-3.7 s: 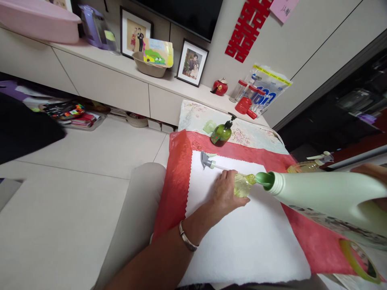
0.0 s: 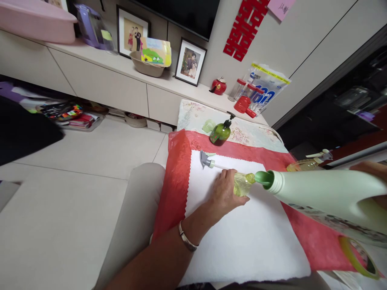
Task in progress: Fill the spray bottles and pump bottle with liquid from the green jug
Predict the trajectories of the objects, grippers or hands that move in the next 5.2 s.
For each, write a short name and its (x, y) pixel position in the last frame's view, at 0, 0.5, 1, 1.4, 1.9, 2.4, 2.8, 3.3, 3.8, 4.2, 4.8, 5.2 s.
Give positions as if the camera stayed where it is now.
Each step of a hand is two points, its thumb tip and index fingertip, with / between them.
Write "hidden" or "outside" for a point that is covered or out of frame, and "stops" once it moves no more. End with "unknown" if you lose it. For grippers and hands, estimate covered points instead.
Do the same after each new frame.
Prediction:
pale green detergent jug: hidden hidden (317, 169) (285, 169) (290, 171) stops
yellow translucent spray bottle: (242, 184) (239, 183) (235, 182) (236, 187) stops
grey trigger spray head with tube: (207, 160) (207, 160) (207, 160) (207, 160) (207, 160) (207, 160) (208, 162) (209, 157) (211, 150) (212, 144) (308, 149) (290, 171)
left hand: (247, 200)/(239, 175) (246, 197)/(237, 172) (246, 193)/(233, 171) (233, 172)/(233, 171) (210, 163)/(208, 155) (208, 154)/(201, 152) (206, 162)/(203, 158) unknown

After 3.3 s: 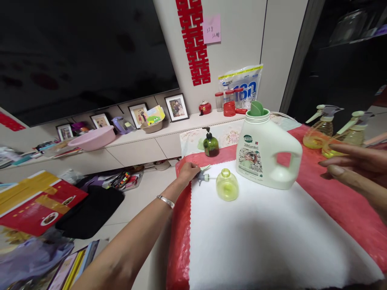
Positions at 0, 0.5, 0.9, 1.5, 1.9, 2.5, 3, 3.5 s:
grey trigger spray head with tube: (199, 170) (191, 165) (184, 160) (213, 138) (234, 155) (225, 163) (227, 167) (220, 166)
right hand: (329, 172)/(336, 144) (323, 174)/(331, 146) (318, 174)/(324, 150) (314, 174)/(319, 156) (292, 176)/(287, 160) (246, 191)/(237, 178) (242, 195)/(232, 178) (239, 201)/(232, 176)

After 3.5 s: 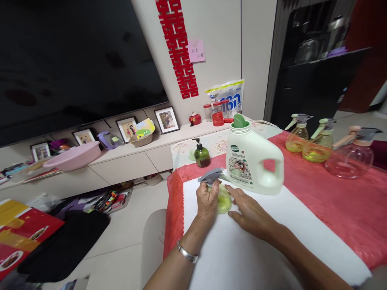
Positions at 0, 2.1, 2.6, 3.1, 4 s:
grey trigger spray head with tube: (211, 177) (190, 160) (192, 162) (197, 160) (207, 157)
left hand: (217, 180)/(217, 181) (196, 164)/(205, 169) (197, 167)/(205, 169) unknown
right hand: (233, 211)/(225, 186) (222, 214)/(224, 183) (219, 222)/(223, 180) (219, 221)/(224, 178) (242, 204)/(218, 192)

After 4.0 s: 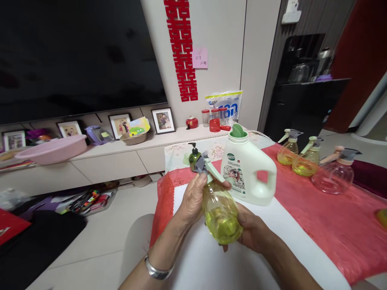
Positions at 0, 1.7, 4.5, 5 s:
yellow translucent spray bottle: (221, 215) (263, 262) hidden hidden
grey trigger spray head with tube: (204, 164) (275, 232) hidden hidden
dark green pump bottle: (194, 161) (194, 161) (196, 170) (216, 213)
black pump head with tube: (193, 147) (193, 147) (185, 151) (204, 185)
right hand: (236, 216)/(211, 200) (271, 252)/(254, 227) unknown

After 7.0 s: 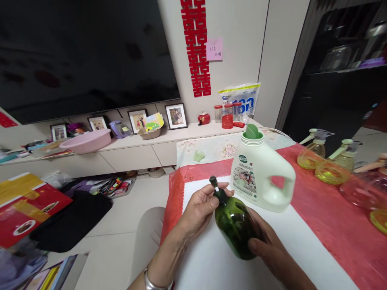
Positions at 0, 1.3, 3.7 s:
pale green detergent jug: (260, 172) (260, 172) (294, 195)
dark green pump bottle: (236, 226) (237, 218) (220, 194)
black pump head with tube: (216, 187) (206, 171) (206, 171)
left hand: (223, 199)/(225, 187) (220, 203)/(218, 190) (228, 207)/(210, 182)
right hand: (247, 238)/(237, 202) (244, 237)/(241, 199) (317, 176)/(303, 168)

